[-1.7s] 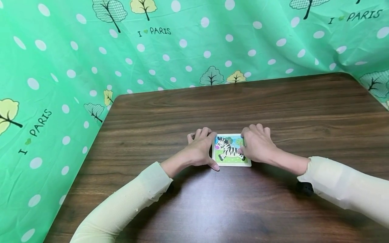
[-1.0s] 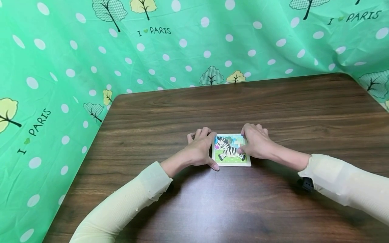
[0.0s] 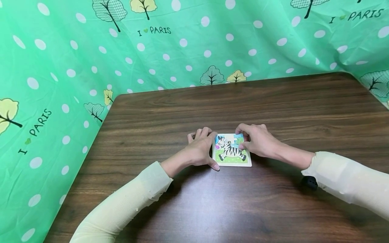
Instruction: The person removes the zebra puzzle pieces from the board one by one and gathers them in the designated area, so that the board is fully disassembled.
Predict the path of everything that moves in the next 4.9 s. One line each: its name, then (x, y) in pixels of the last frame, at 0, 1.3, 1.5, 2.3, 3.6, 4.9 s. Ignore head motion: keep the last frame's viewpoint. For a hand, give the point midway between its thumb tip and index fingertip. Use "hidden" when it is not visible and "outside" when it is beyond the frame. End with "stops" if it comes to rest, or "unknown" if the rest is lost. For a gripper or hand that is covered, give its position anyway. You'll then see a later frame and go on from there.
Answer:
blue and green corner puzzle piece: (239, 139) (241, 139) (241, 139) (241, 140) (267, 129) (265, 128)
right hand: (244, 142) (244, 142) (244, 142) (244, 141) (268, 130) (238, 147)

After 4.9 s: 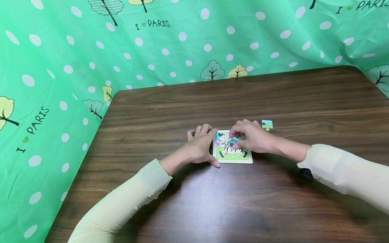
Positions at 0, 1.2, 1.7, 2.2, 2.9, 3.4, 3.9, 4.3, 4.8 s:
puzzle piece with dark green bush and sky: (233, 141) (279, 121) (288, 122) stops
right hand: (238, 144) (286, 122) (296, 124) (257, 128) (233, 140) (233, 141) (231, 143) (228, 140) (230, 140)

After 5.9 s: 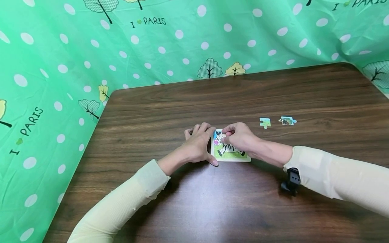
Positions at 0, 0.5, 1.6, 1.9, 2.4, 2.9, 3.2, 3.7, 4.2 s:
blue corner puzzle piece with zebra ears: (218, 135) (218, 134) (216, 136) (217, 135) (228, 134) (290, 113) (308, 118) stops
right hand: (229, 137) (228, 137) (221, 140) (222, 140) (234, 138) (298, 115) (318, 118) (303, 114) (258, 129)

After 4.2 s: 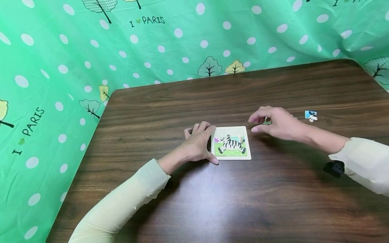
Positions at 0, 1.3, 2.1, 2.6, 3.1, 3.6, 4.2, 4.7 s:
puzzle piece with zebra tail: (241, 141) (241, 140) (240, 140) (241, 139) (241, 140) (264, 132) (270, 134) (275, 135)
right hand: (257, 127) (243, 144) (241, 142) (244, 141) (245, 140) (269, 135) (253, 137) (233, 144)

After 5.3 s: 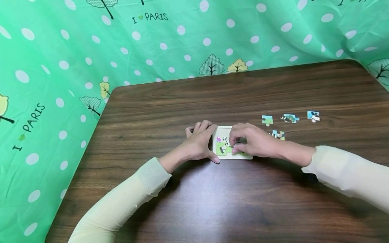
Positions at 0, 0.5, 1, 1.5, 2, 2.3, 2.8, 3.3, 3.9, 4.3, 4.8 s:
puzzle piece with zebra body stripes: (234, 142) (239, 144) (245, 138) (295, 130) (302, 134) stops
right hand: (239, 150) (243, 146) (253, 139) (300, 133) (296, 131) (253, 134) (227, 146) (228, 145) (229, 146) (230, 148) (234, 148)

